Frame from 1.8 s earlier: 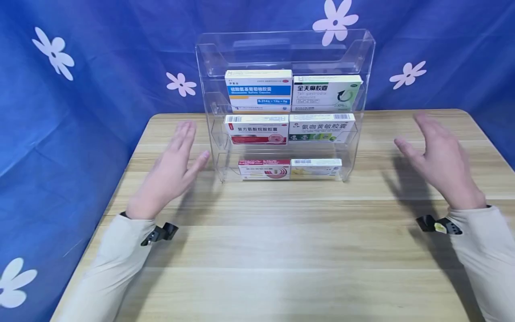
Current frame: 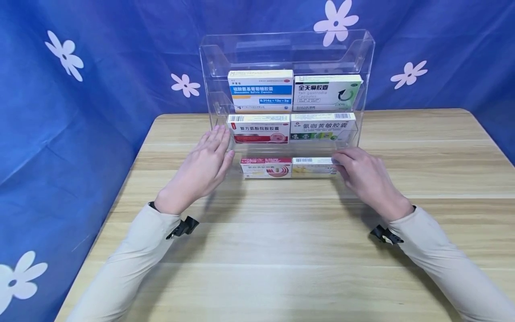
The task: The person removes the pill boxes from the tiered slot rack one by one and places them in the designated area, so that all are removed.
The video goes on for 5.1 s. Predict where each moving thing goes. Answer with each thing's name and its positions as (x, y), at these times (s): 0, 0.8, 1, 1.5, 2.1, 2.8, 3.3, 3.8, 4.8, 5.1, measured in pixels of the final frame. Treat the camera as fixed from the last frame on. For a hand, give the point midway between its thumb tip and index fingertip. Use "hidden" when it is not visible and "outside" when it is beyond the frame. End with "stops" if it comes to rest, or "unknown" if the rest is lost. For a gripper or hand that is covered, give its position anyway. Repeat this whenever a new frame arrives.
right hand: (322, 161) (322, 161) (322, 161) (322, 161) (321, 161) (322, 159) (329, 154) (335, 157) (329, 169) (327, 171)

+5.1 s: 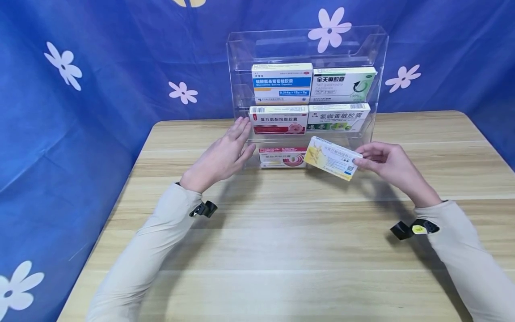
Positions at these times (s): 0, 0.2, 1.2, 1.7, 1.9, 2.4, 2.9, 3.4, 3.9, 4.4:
small yellow and white pill box: (332, 158) (333, 160) (333, 184) (331, 181) (330, 180) (330, 180) (329, 176) (329, 176) (324, 176) (324, 176)
right hand: (343, 159) (343, 161) (337, 176) (339, 173) (334, 179) (330, 187) (330, 185) (330, 182) (316, 160) (300, 152)

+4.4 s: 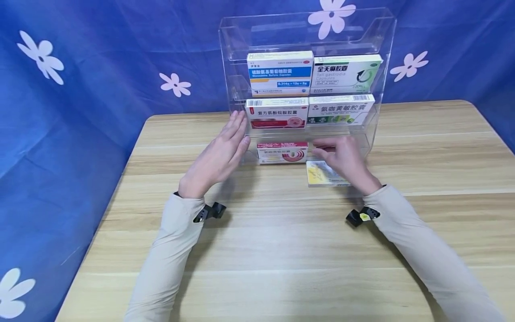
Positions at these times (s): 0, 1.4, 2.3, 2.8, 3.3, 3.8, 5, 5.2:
small white pill box with pink arcs: (282, 153) (282, 152) (285, 147) (286, 144) (286, 145) (284, 151) (282, 171) (282, 172)
right hand: (300, 147) (291, 147) (295, 144) (298, 140) (297, 141) (295, 147) (291, 166) (291, 167)

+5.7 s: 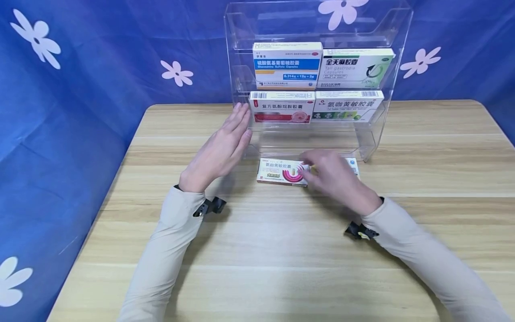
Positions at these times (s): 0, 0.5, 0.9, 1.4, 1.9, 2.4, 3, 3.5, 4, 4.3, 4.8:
right hand: (285, 166) (273, 183) (277, 180) (314, 131) (364, 96) (359, 92) (359, 97) (361, 95) (366, 98) (364, 93) (369, 95)

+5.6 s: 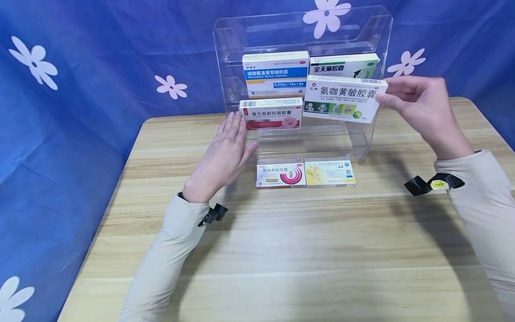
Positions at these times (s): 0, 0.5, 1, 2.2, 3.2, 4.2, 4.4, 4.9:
white pill box with green picture strip: (344, 99) (344, 117) (341, 139) (342, 185) (342, 201) stops
right hand: (365, 91) (366, 109) (361, 128) (358, 171) (356, 190) (355, 186) (355, 185) (327, 206)

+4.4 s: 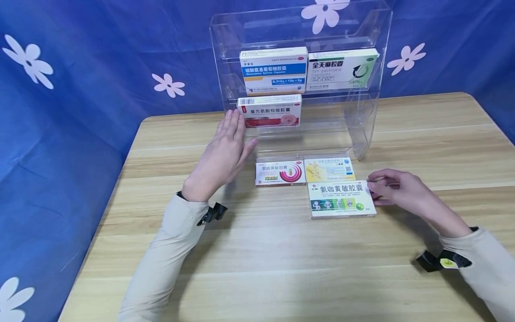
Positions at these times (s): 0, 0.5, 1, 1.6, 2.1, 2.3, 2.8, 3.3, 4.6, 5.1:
red and white pill box: (270, 111) (270, 111) (270, 111) (270, 111) (268, 113) (269, 113) (269, 113) (275, 106) (297, 130) (297, 140)
right hand: (355, 183) (326, 204) (303, 142) (289, 108) (285, 104) (285, 106) (285, 106) (293, 99) (316, 127) (315, 135)

